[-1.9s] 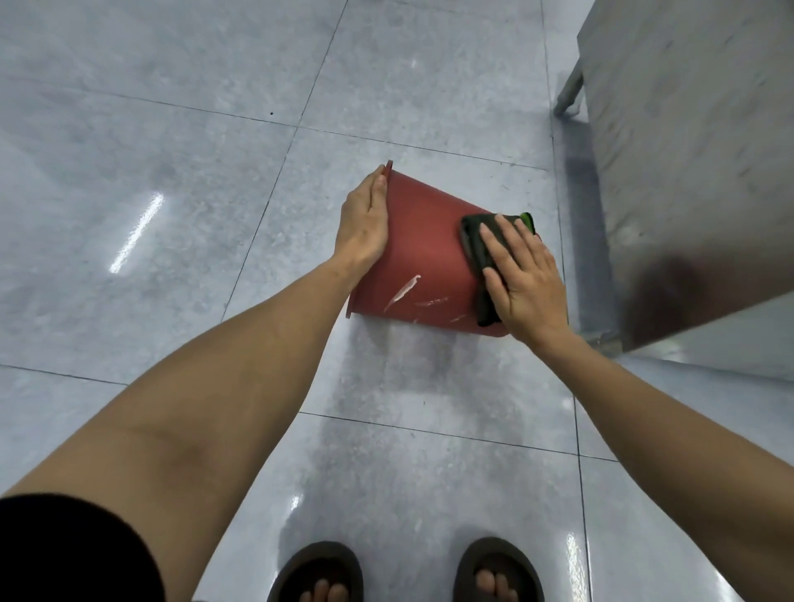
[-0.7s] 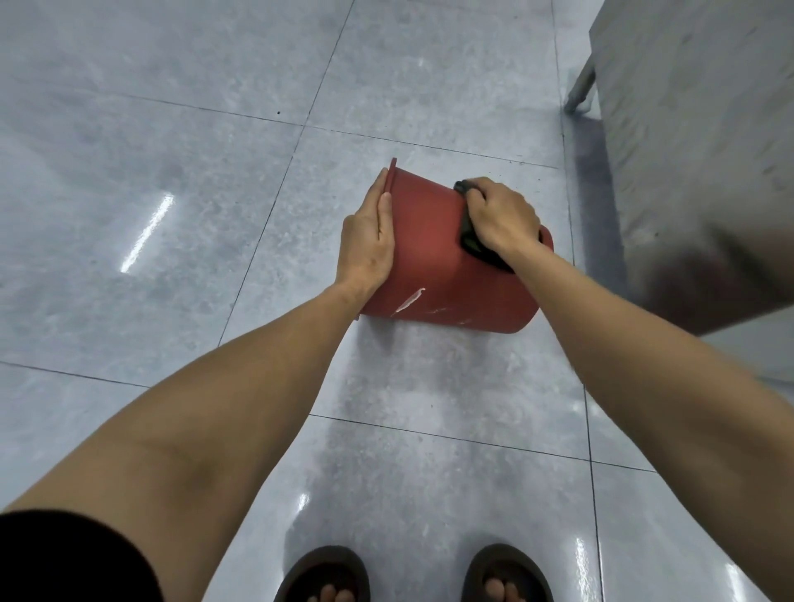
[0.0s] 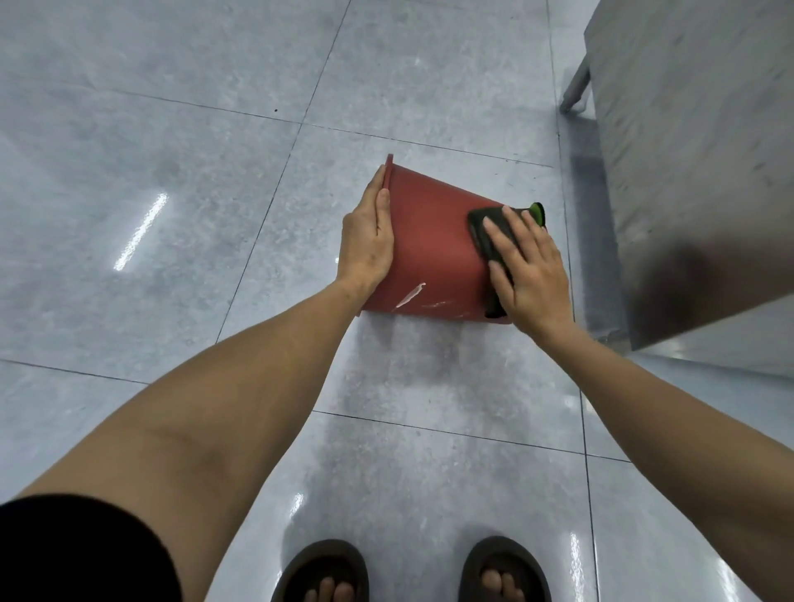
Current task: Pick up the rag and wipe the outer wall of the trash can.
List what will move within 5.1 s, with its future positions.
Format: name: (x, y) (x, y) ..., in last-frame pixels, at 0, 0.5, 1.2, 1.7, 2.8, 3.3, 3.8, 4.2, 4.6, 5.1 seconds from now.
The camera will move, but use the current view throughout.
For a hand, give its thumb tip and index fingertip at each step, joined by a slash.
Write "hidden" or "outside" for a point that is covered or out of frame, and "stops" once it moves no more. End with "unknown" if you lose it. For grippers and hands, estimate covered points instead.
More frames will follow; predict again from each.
dark gray and green rag: (504, 254) (478, 234) (514, 241) (441, 224) (486, 263) (471, 238) (491, 275) (486, 233) (438, 232) (510, 260)
left hand: (379, 189)/(384, 162) (383, 167)/(380, 161) (379, 197)/(378, 169) (373, 206)/(374, 173) (374, 216)/(373, 175) (376, 189)/(372, 161) (391, 177)/(394, 160) (380, 194)/(388, 168) (382, 185)/(395, 162) (382, 200)/(389, 169)
right hand: (493, 255)/(491, 218) (452, 222)/(444, 189) (511, 208)/(510, 201) (419, 220)/(414, 182) (472, 272)/(469, 232) (450, 217)/(446, 190) (471, 286)/(475, 243) (475, 187)/(466, 203) (416, 241)/(405, 197) (507, 240)/(506, 213)

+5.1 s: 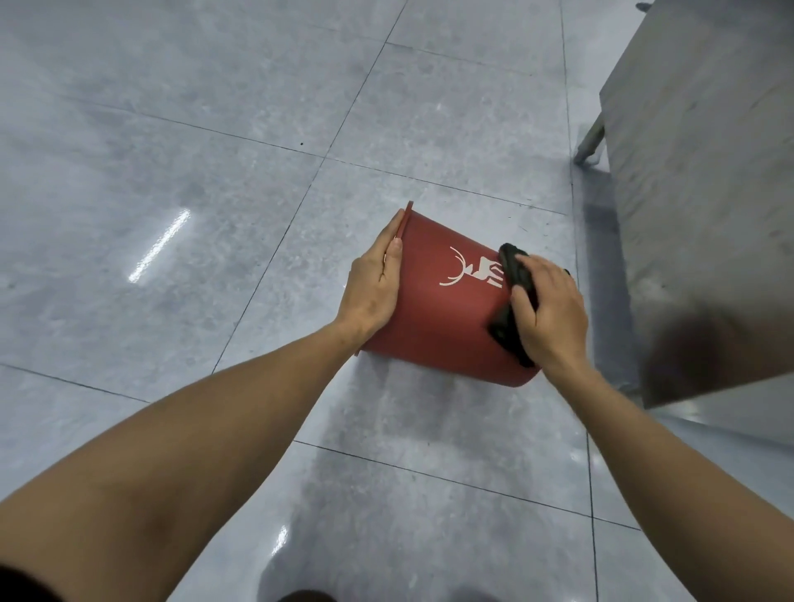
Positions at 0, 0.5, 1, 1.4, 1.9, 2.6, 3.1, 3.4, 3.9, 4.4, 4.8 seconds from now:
red plastic trash can: (454, 304) (462, 296) (459, 304) (452, 311) (461, 290) (465, 291) stops
dark gray and green rag: (520, 305) (463, 291) (506, 292) (467, 295) (518, 317) (457, 262) (529, 296) (467, 259) (531, 314) (469, 265) (527, 309)
left hand: (396, 237)/(404, 208) (394, 240)/(402, 209) (387, 262)/(392, 224) (405, 208)/(408, 213) (400, 230)/(400, 201) (396, 246)/(398, 211) (398, 246)/(399, 207) (401, 245)/(403, 208) (403, 240)/(406, 203) (401, 247)/(403, 212) (403, 247)/(404, 210)
right hand: (517, 285)/(518, 258) (440, 298)/(440, 255) (510, 254)/(506, 247) (450, 293)/(445, 251) (499, 319)/(509, 280) (437, 257)/(434, 219) (521, 279)/(526, 251) (447, 238)/(442, 206) (513, 321)/(512, 280) (445, 252)/(440, 216) (509, 305)/(513, 267)

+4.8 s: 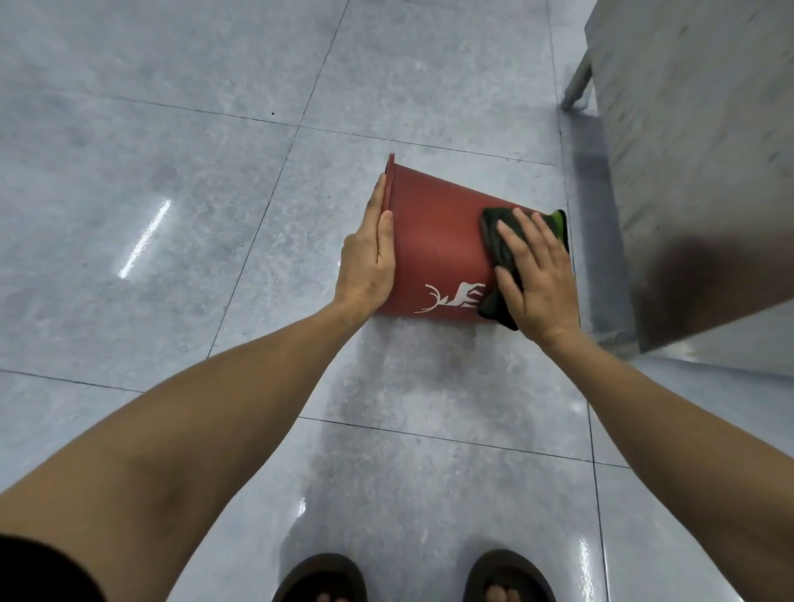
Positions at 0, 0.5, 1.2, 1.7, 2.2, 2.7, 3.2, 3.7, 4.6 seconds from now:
dark gray and green rag: (519, 263) (477, 248) (521, 263) (447, 215) (495, 270) (449, 222) (506, 247) (459, 247) (530, 265)
left hand: (386, 209)/(383, 171) (377, 199)/(378, 172) (374, 204)/(372, 171) (370, 213)/(368, 179) (376, 206)/(375, 168) (379, 207)/(376, 170) (380, 215)/(375, 175) (377, 220)/(380, 180) (387, 195)/(388, 167)
right hand: (500, 262)/(502, 222) (450, 238)/(449, 198) (509, 250)/(520, 218) (421, 185)/(413, 167) (481, 282)/(472, 243) (423, 206)/(417, 172) (496, 235)/(495, 199) (446, 249)/(432, 210) (529, 246)/(535, 216)

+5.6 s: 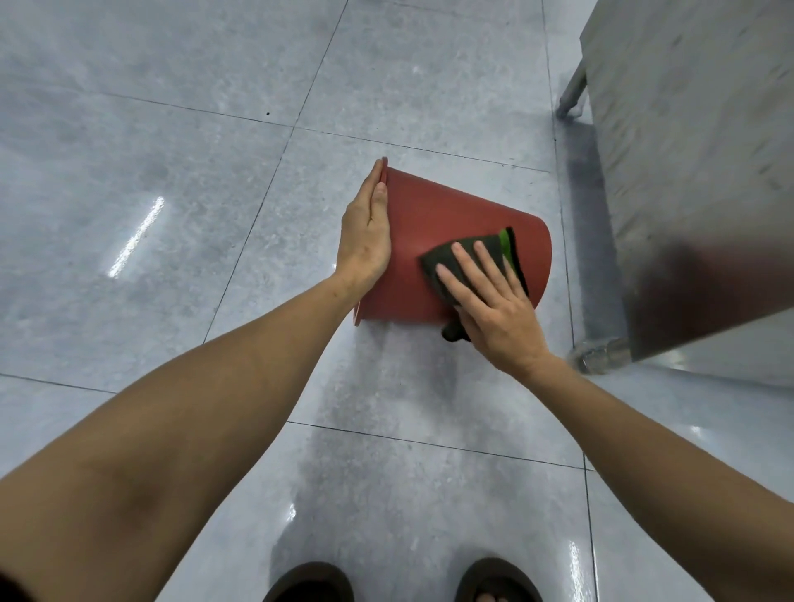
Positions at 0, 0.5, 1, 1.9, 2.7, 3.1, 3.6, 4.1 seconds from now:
red plastic trash can: (450, 251) (449, 253) (450, 256) (456, 254) (441, 257) (435, 254) (436, 248) (441, 251)
dark gray and green rag: (474, 277) (465, 231) (500, 275) (432, 243) (479, 247) (477, 275) (488, 232) (427, 249)
left hand: (378, 185)/(381, 163) (375, 195)/(378, 166) (379, 196)/(380, 163) (377, 217)/(375, 177) (366, 185)/(362, 164) (367, 173)/(376, 166) (361, 219)/(356, 184) (356, 206)/(358, 177)
right hand: (460, 296)/(446, 262) (450, 193)/(437, 177) (485, 287)/(482, 247) (416, 246)/(398, 208) (469, 224)/(460, 193) (465, 289)/(458, 255) (478, 186)/(466, 188) (412, 257)/(394, 219)

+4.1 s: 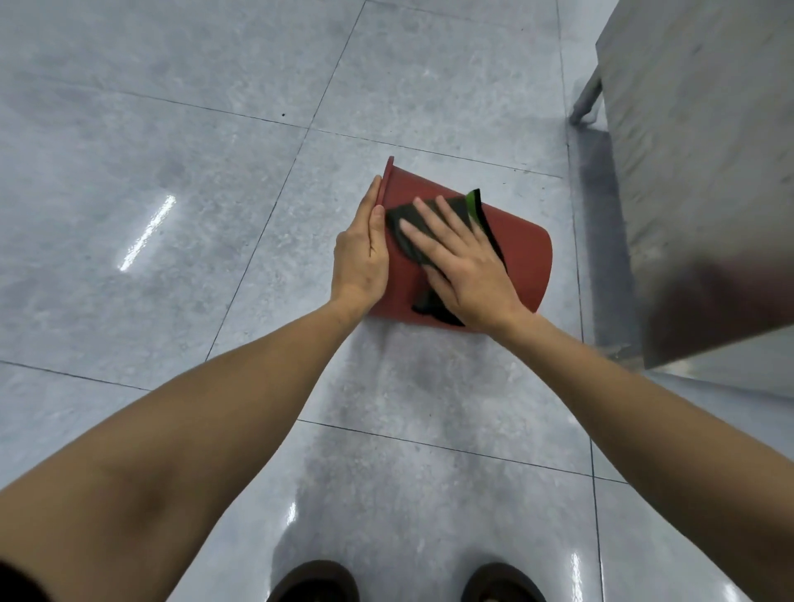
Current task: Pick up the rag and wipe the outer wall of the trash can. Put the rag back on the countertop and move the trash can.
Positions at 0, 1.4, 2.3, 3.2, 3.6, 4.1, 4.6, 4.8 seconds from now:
red plastic trash can: (455, 253) (452, 252) (437, 225) (360, 201) (360, 189) stops
dark gray and green rag: (442, 251) (513, 262) (557, 296) (532, 249) (527, 239) (535, 157) outside hidden
left hand: (373, 207)/(375, 178) (390, 209)/(381, 170) (420, 184)/(396, 111) (492, 206)/(468, 173) (522, 173)/(506, 180) (502, 74)/(509, 81) unknown
right hand: (426, 259)/(409, 221) (504, 267)/(509, 219) (578, 279)/(581, 241) (552, 234)/(548, 229) (591, 188)/(515, 215) (584, 127)/(553, 140) outside unknown

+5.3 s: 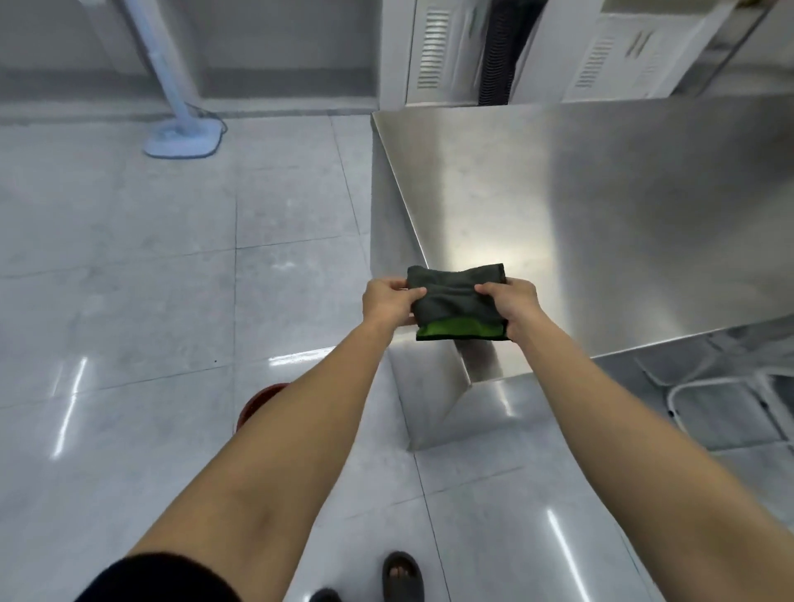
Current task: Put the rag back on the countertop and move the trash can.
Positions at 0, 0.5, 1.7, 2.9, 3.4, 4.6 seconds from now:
red plastic trash can: (266, 412) (266, 412) (266, 412) (289, 424) (307, 415) (451, 496)
dark gray and green rag: (458, 303) (479, 308) (460, 296) hidden hidden hidden
left hand: (425, 292)/(415, 287) (454, 299)/(453, 269) (219, 411)/(218, 382) (250, 439)/(247, 414) (268, 420)/(271, 396) (426, 472)/(437, 450)
right hand: (474, 290)/(475, 286) (502, 297)/(510, 262) (309, 392)/(312, 371) (320, 423)/(320, 402) (334, 427)/(337, 407) (482, 531)/(491, 510)

